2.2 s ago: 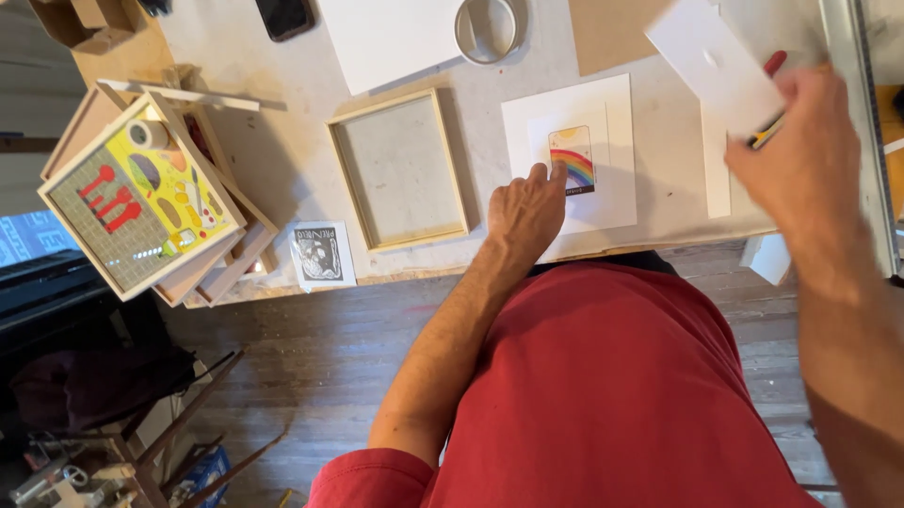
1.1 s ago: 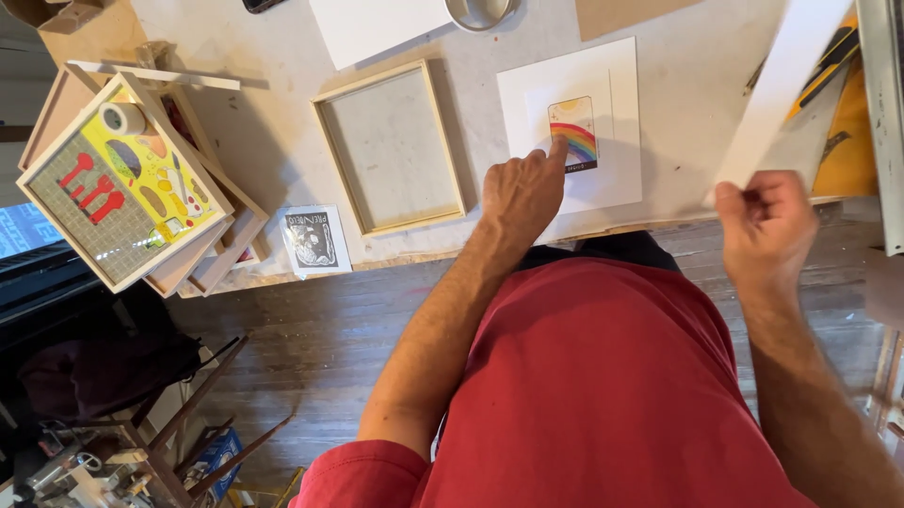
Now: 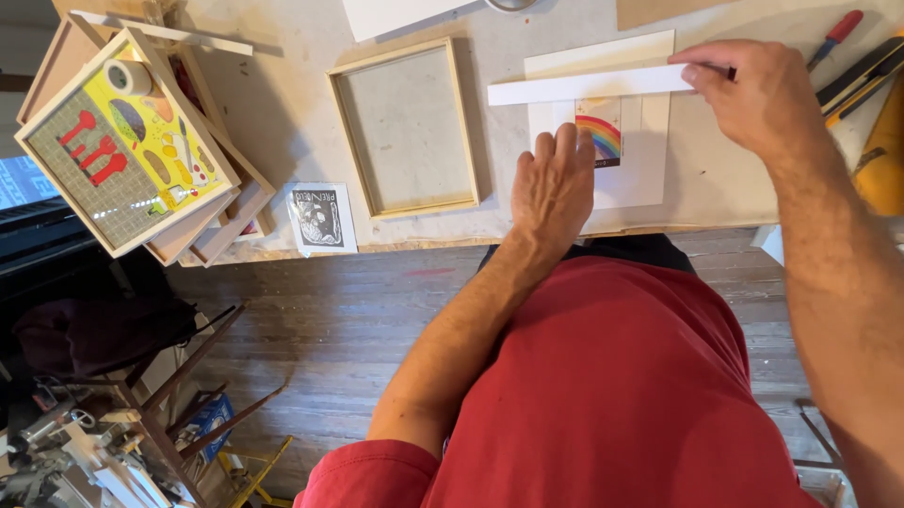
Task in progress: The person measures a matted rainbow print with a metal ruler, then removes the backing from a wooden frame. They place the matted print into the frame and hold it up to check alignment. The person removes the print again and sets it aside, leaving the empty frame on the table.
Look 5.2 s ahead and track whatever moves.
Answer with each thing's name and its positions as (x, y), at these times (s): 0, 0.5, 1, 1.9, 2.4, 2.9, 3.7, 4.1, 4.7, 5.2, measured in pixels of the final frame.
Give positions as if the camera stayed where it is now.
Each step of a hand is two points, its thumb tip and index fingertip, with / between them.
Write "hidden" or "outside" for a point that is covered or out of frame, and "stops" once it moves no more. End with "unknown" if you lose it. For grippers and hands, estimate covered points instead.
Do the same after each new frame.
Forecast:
long white mat board strip: (610, 83) (608, 82) (609, 82) (622, 74) (610, 72) (591, 78) (597, 85) (779, 1) hidden hidden
left hand: (566, 169)/(579, 137) (568, 159)/(581, 139) (571, 155)/(580, 136) (577, 148)/(585, 125) (572, 158)/(586, 131) (565, 155)/(578, 134) (544, 169)/(567, 150) (532, 224)/(537, 199) (534, 192)/(520, 160) (568, 210)/(545, 170)
right hand: (688, 72)/(677, 58) (688, 60)/(689, 58) (689, 63)/(692, 61) (598, 120)/(585, 90) (594, 125)/(579, 92) (634, 108)/(607, 80) (680, 91)/(688, 39) (743, 66)/(764, 63) (673, 163)/(666, 156) (653, 192)/(680, 139)

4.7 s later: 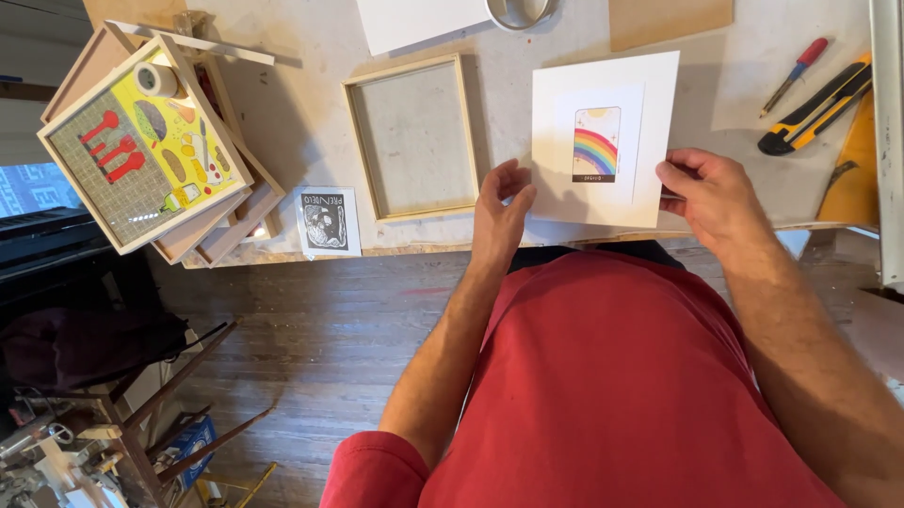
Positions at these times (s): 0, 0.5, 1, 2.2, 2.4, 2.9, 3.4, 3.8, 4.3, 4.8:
left hand: (530, 190)/(517, 163) (561, 207)/(540, 173) (557, 207)/(539, 174) (519, 189)/(534, 167) (518, 190)/(532, 168) (518, 192)/(528, 170) (540, 202)/(538, 170) (546, 207)/(534, 173) (542, 209)/(533, 181) (513, 253)/(512, 227)
right hand: (658, 169)/(652, 163) (640, 192)/(663, 145) (636, 195)/(664, 148) (665, 172)/(658, 138) (668, 172)/(662, 139) (651, 194)/(655, 143) (652, 195)/(671, 148) (646, 194)/(663, 148) (646, 199)/(653, 159) (687, 203)/(687, 194)

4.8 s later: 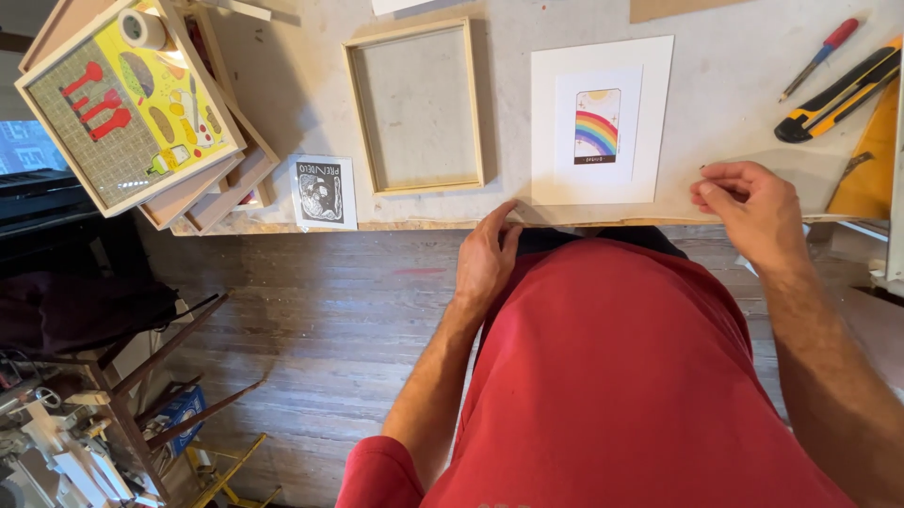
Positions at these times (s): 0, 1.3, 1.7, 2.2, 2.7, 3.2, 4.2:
matted rainbow print: (597, 124) (597, 124) (598, 123) (399, 120) (386, 151) (383, 117) (384, 109)
left hand: (516, 231)/(517, 204) (521, 238)/(531, 200) (497, 241)/(522, 198) (394, 173)/(397, 162) (339, 181)/(351, 157) (332, 151)/(333, 121) (360, 172)/(341, 140)
right hand: (700, 186)/(700, 177) (677, 189)/(675, 187) (647, 184)/(657, 179) (392, 220)/(399, 227) (460, 199)/(462, 182) (447, 164)/(447, 147) (391, 163)/(402, 128)

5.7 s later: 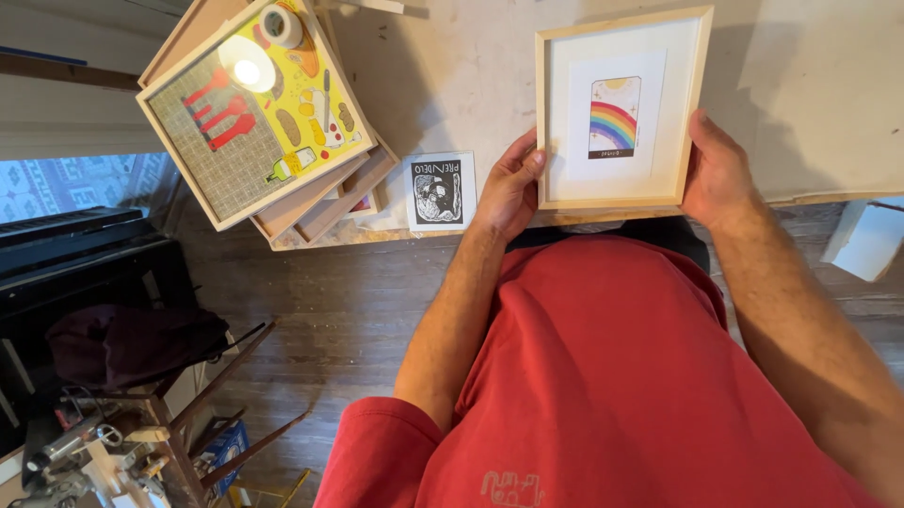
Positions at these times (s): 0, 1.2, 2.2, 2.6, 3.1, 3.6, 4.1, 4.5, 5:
matted rainbow print: (616, 114) (613, 119) (606, 100) (548, 135) (602, 117) (590, 112) (615, 95) (611, 107) (539, 129)
light wooden picture frame: (617, 113) (615, 117) (615, 106) (523, 146) (522, 143) (529, 131) stops
left hand: (542, 154)/(544, 126) (542, 153)/(547, 130) (627, 183)/(607, 148) (511, 202)/(492, 170) (466, 185)/(468, 170) (465, 181)/(464, 160) (534, 150)/(527, 122) (536, 149)/(528, 157) (484, 166)/(489, 175)
right hand: (698, 107)/(648, 93) (695, 116)/(659, 109) (621, 122)/(646, 135) (548, 189)/(547, 156) (615, 155)/(666, 94) (622, 142)/(666, 92) (647, 115)/(685, 85) (660, 117)/(670, 98) (597, 137)/(601, 118)

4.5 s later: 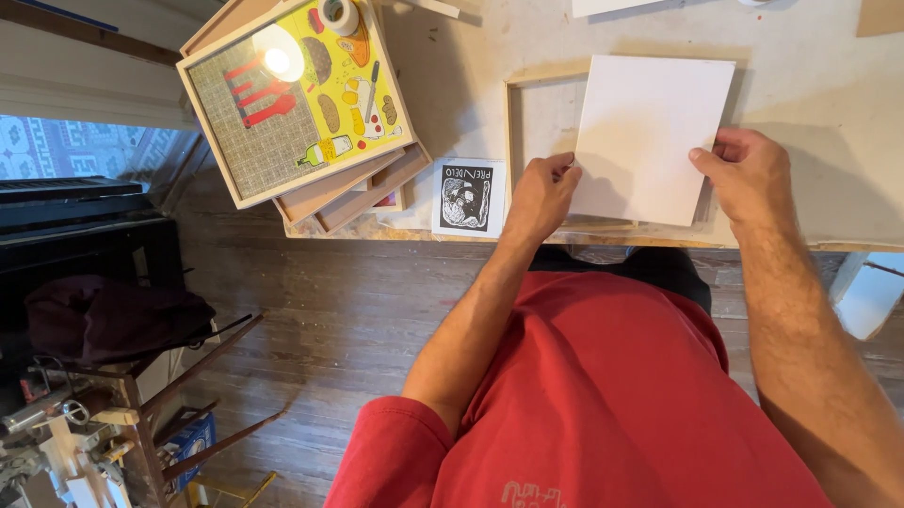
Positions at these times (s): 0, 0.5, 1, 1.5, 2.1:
matted rainbow print: (651, 138) (580, 151) (574, 152) (739, 144) (848, 151)
left hand: (573, 170)/(564, 177) (521, 180)/(522, 190) (518, 177)/(509, 167) (635, 209)/(621, 162) (523, 192)/(502, 164)
right hand: (694, 154)/(705, 137) (635, 165)/(639, 149) (629, 162)/(636, 141) (795, 161)/(809, 141) (699, 202)/(702, 180)

